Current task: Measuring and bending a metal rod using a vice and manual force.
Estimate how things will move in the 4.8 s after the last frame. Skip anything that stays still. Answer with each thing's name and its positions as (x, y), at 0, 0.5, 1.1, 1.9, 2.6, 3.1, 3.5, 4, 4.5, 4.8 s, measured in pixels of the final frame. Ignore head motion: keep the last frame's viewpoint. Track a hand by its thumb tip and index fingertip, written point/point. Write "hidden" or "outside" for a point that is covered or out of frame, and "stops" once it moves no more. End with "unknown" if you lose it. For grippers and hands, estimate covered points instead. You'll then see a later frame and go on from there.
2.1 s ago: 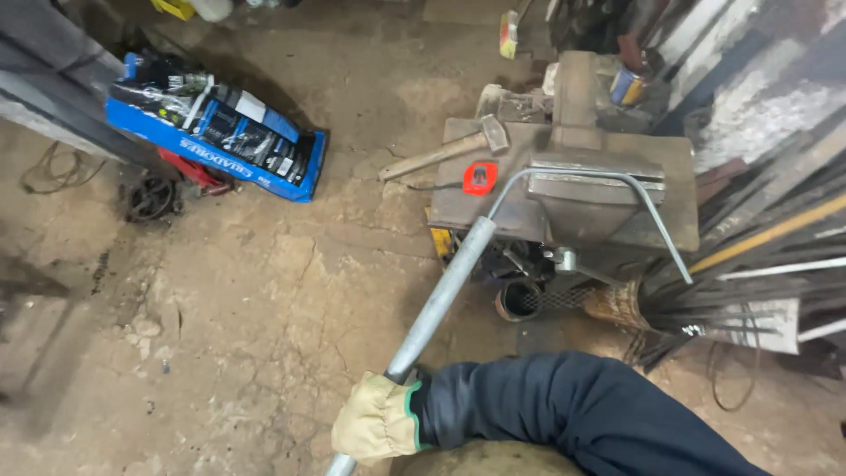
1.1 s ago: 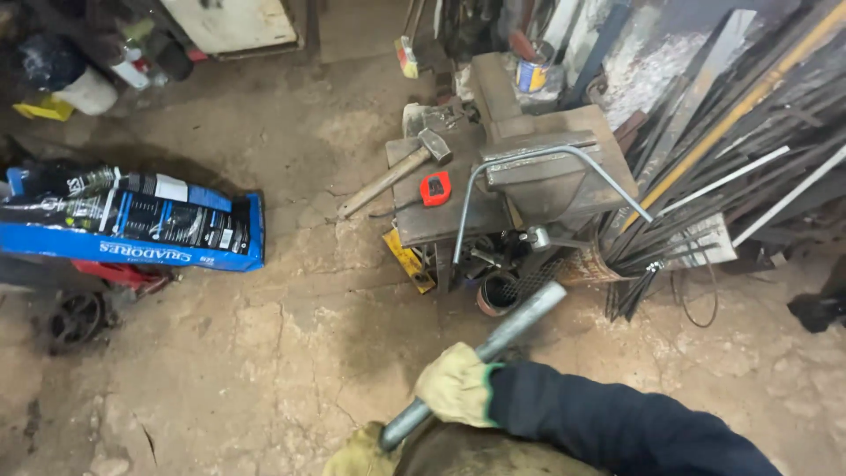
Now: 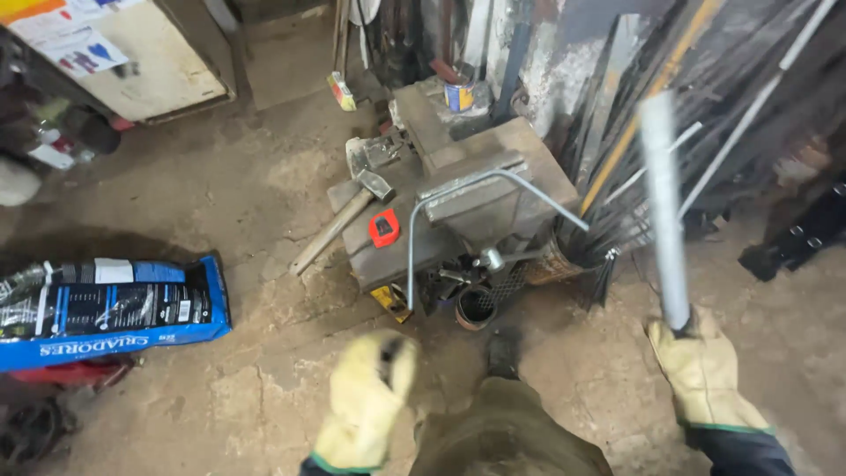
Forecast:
galvanized steel pipe: (668, 231) (531, 158) (521, 129) (535, 120) (535, 120) (523, 110) (549, 129) (549, 129) hidden hidden
U-shaped bent metal rod: (460, 185) (449, 205) (450, 196) (463, 207) (454, 197) (464, 198) (470, 185) (633, 315) (676, 459) outside
steel vice handle: (506, 258) (506, 258) (506, 258) (507, 272) (529, 238) (553, 227) (553, 227) (553, 227) hidden hidden
left hand: (417, 351)/(403, 341) (389, 301)/(401, 289) (414, 256)/(409, 262) (410, 208)/(398, 225) (414, 204)/(403, 223) (425, 201)/(417, 221) (410, 204)/(421, 224) (589, 326)/(573, 328) (706, 429)/(715, 434) outside
right hand: (648, 317)/(656, 304) (557, 221)/(569, 215) (551, 209)/(569, 196) (513, 243)/(513, 237) (569, 199)/(566, 208) (561, 166)/(568, 161) (646, 189)/(653, 190) (631, 330)/(601, 319) outside outside

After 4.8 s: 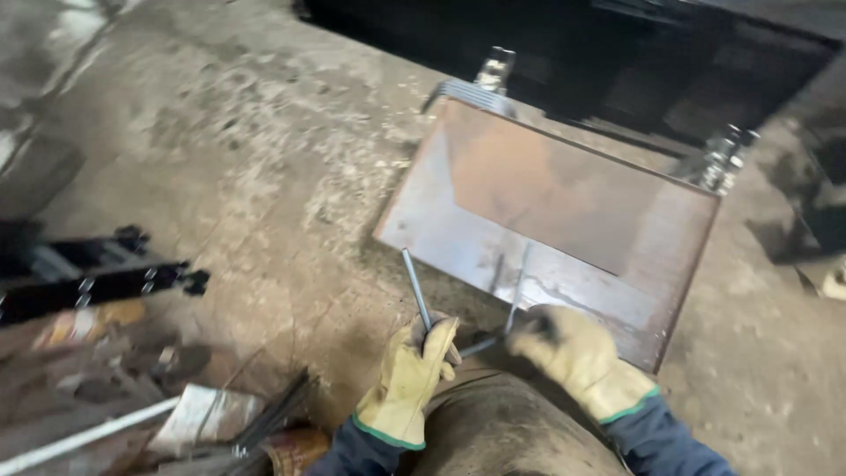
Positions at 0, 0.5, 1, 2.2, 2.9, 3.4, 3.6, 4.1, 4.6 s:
U-shaped bent metal rod: (476, 348) (457, 300) (487, 252) (506, 245) (496, 244) (504, 252) (503, 247) (585, 275) (597, 292)
left hand: (450, 322)/(455, 327) (431, 253)/(430, 270) (464, 213)/(444, 224) (478, 205)/(456, 225) (470, 203)/(450, 221) (477, 215)/(452, 218) (474, 203)/(457, 200) (541, 293)/(538, 291) (545, 333)/(534, 325)
right hand: (513, 352)/(513, 329) (535, 300)/(524, 303) (546, 245)/(558, 258) (545, 243)/(551, 261) (567, 237)/(559, 250) (568, 226)/(584, 244) (572, 235)/(591, 243) (691, 265)/(672, 269) (699, 267)/(694, 280)

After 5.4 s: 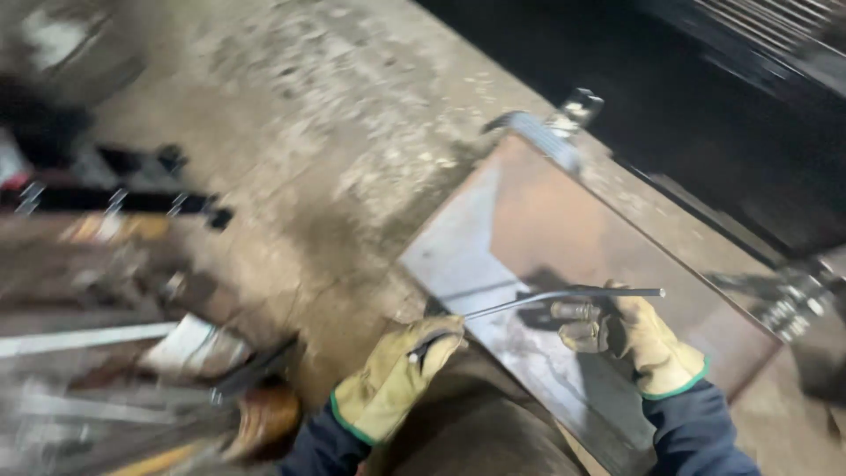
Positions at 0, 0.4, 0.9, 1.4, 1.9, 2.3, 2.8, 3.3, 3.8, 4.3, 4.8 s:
U-shaped bent metal rod: (509, 305) (414, 346) outside outside outside outside outside outside outside outside outside
left hand: (455, 347)/(458, 332) outside/(380, 466) outside outside outside outside outside outside outside outside outside
right hand: (634, 296)/(574, 296) (396, 362)/(377, 378) outside outside outside outside outside outside outside outside outside

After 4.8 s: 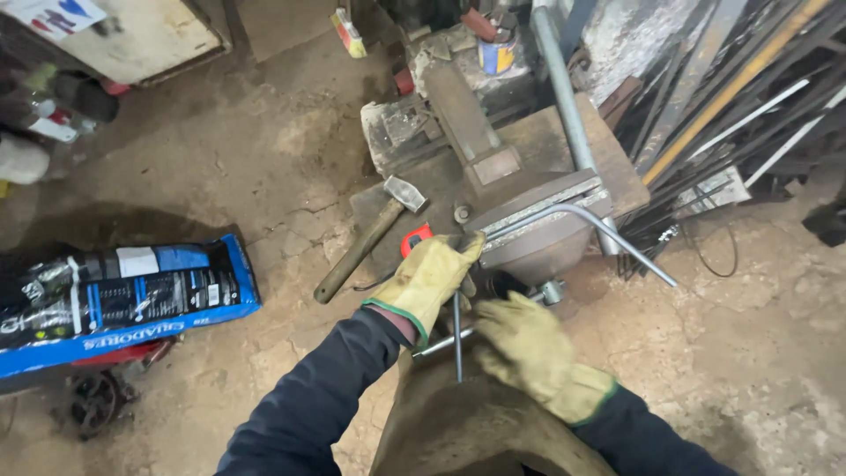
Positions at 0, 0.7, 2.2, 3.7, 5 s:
galvanized steel pipe: (575, 130) (575, 130) (575, 130) (768, 369) (454, 369)
U-shaped bent metal rod: (521, 222) (520, 217) (513, 221) (521, 203) (521, 203)
steel vice handle: (482, 324) (529, 297) (524, 299) (538, 272) (538, 272)
left hand: (482, 237)/(480, 254) (486, 233)/(475, 262) (481, 231)/(476, 260) (440, 341)/(440, 357) outside
right hand: (483, 351)/(480, 324) (544, 325)/(539, 299) (605, 244)/(605, 242) (700, 390)/(694, 399) (447, 472)/(444, 468)

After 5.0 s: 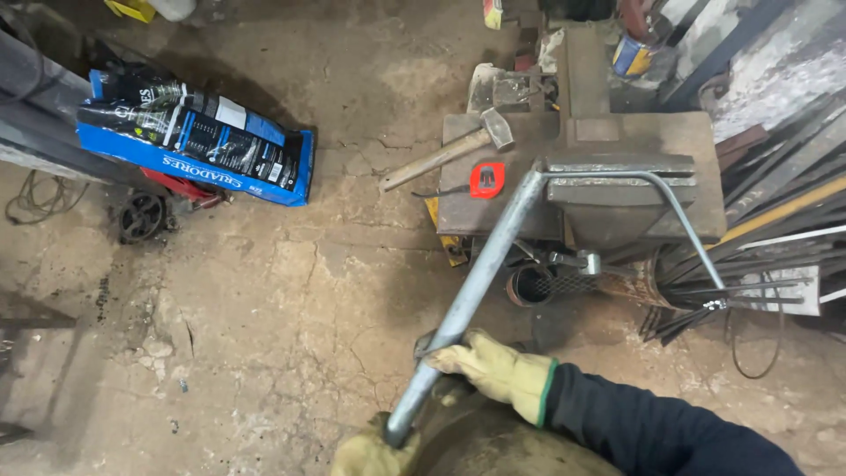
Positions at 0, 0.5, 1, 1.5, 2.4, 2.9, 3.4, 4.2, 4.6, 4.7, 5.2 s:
galvanized steel pipe: (467, 304) (464, 302) (433, 365) (723, 331) (717, 115) (708, 122) (709, 98) (697, 95) (706, 94) stops
U-shaped bent metal rod: (595, 173) (595, 173) (595, 173) (595, 173) (591, 166) (580, 176) (579, 185) (589, 174) (587, 173) (591, 168) (595, 173)
steel vice handle: (562, 259) (562, 259) (562, 259) (562, 259) (562, 259) (562, 259) (562, 259) (562, 259) (562, 259) (562, 259) (611, 262)
left hand: (390, 451)/(403, 440) (391, 425)/(380, 418) (474, 458)/(461, 410) (481, 330)/(480, 305) (525, 205)/(519, 202) (517, 210)/(515, 212) (505, 210)/(520, 215) (533, 207)/(532, 207) (524, 218)/(525, 218) (537, 204)/(530, 204) (551, 167)/(526, 187)
right hand: (432, 357)/(428, 358) (422, 358)/(422, 364) (500, 352)/(487, 351) (659, 351)/(680, 348) (725, 197)/(745, 207) (723, 196)/(768, 192) (736, 165)/(757, 151) (713, 174)/(735, 142) (756, 138)/(800, 111) (752, 180)/(776, 173) (695, 261)/(707, 268)

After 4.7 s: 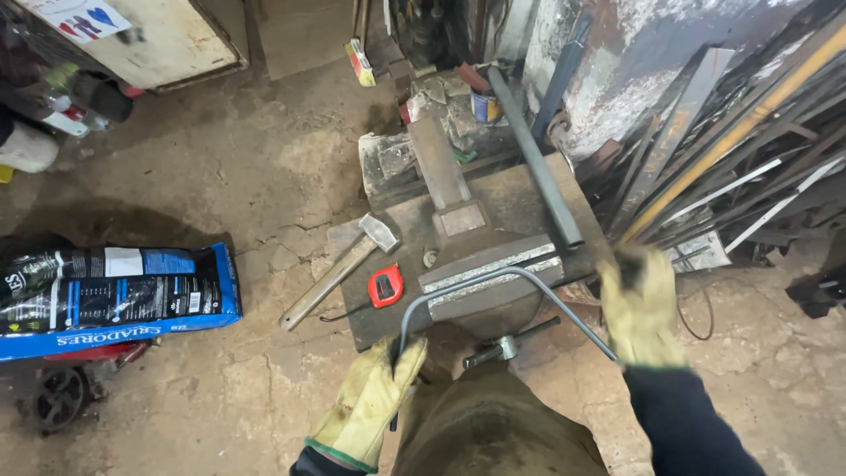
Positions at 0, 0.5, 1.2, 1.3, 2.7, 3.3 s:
U-shaped bent metal rod: (461, 284) (467, 285) (578, 421) (613, 469) outside outside
steel vice handle: (512, 344) (520, 346) (560, 365) (560, 365) hidden hidden
left hand: (414, 353)/(413, 344) (417, 309)/(405, 326) (553, 465)/(527, 434) outside outside outside
right hand: (599, 268)/(617, 253) (589, 331)/(602, 331) outside/(577, 458) outside/(589, 474) outside outside

